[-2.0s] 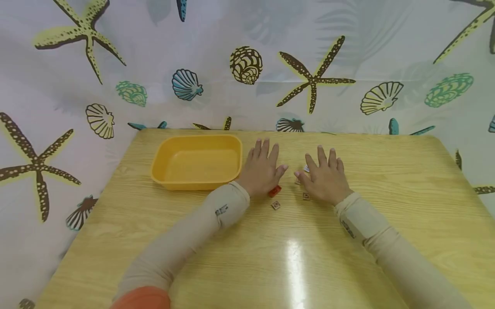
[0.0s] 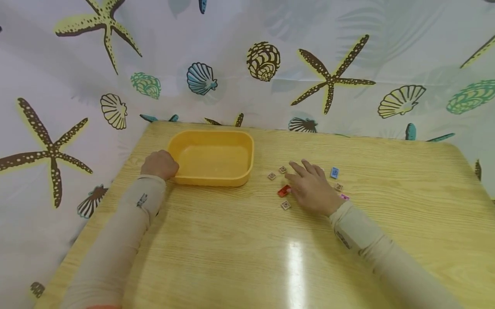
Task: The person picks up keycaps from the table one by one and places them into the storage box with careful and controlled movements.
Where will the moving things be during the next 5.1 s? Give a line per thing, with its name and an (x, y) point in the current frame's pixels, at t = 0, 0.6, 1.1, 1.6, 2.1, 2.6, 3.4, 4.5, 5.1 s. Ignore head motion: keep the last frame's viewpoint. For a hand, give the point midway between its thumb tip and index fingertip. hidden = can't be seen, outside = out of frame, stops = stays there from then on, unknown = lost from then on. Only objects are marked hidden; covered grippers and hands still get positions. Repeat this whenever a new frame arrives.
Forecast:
red keycap: (284, 191) (284, 191) (284, 189) (264, 168) (228, 154) (227, 164) stops
right hand: (287, 181) (284, 189) (284, 188) (266, 170) (231, 157) (231, 155) (270, 148) (338, 174) (336, 175)

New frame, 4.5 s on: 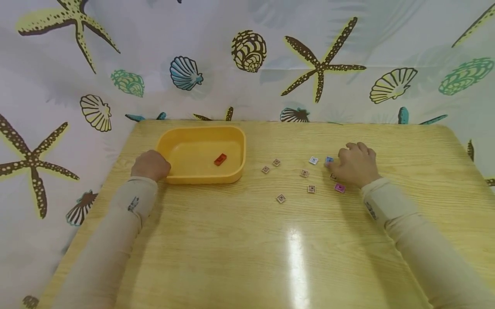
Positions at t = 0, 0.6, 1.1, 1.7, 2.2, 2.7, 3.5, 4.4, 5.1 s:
blue keycap: (329, 160) (327, 160) (326, 159) (286, 143) (230, 148) (229, 154) (227, 162) stops
right hand: (331, 165) (330, 166) (330, 165) (294, 149) (239, 153) (228, 158) (250, 153) (313, 160) (314, 161)

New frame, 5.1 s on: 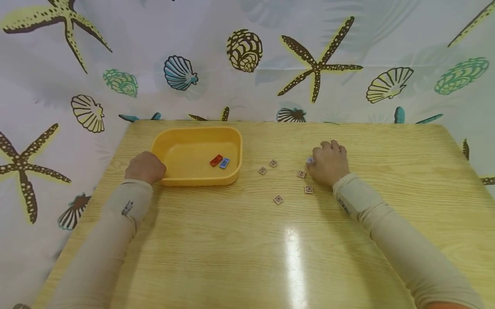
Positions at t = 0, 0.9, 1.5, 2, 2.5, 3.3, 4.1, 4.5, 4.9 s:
white keycap: (310, 160) (309, 161) (280, 150) (232, 151) (232, 158) (232, 168) stops
right hand: (311, 161) (310, 161) (283, 150) (237, 151) (228, 156) (250, 153) (294, 156) (311, 164) (327, 176)

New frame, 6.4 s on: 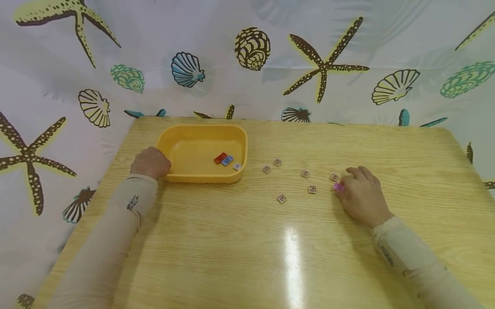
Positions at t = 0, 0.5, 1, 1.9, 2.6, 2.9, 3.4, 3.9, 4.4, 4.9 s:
pink keycap: (338, 186) (293, 160) (239, 149) (223, 173) stops
brown keycap: (334, 177) hidden hidden hidden hidden hidden (335, 178) (338, 178) (337, 178) (321, 163)
right hand: (336, 187) (294, 162) (242, 151) (272, 151) (320, 161) (329, 170) (332, 177) (334, 177) (335, 177) (318, 164)

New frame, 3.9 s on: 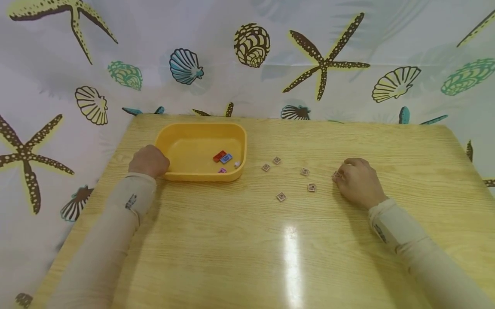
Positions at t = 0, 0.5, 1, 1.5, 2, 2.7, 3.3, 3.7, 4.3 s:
brown keycap: (337, 176) (337, 176) (321, 162) (258, 145) (236, 147) (227, 143) stops
right hand: (334, 175) (334, 176) (318, 162) (260, 147) (238, 148) (242, 147) (264, 148) (290, 151) (307, 170)

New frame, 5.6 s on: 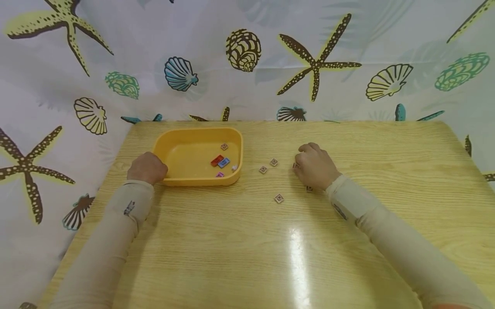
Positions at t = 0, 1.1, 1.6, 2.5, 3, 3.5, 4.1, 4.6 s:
brown keycap: (295, 166) (232, 151) (234, 154) (236, 159) stops
right hand: (296, 167) (234, 153) (236, 152) (269, 152) (276, 159) stops

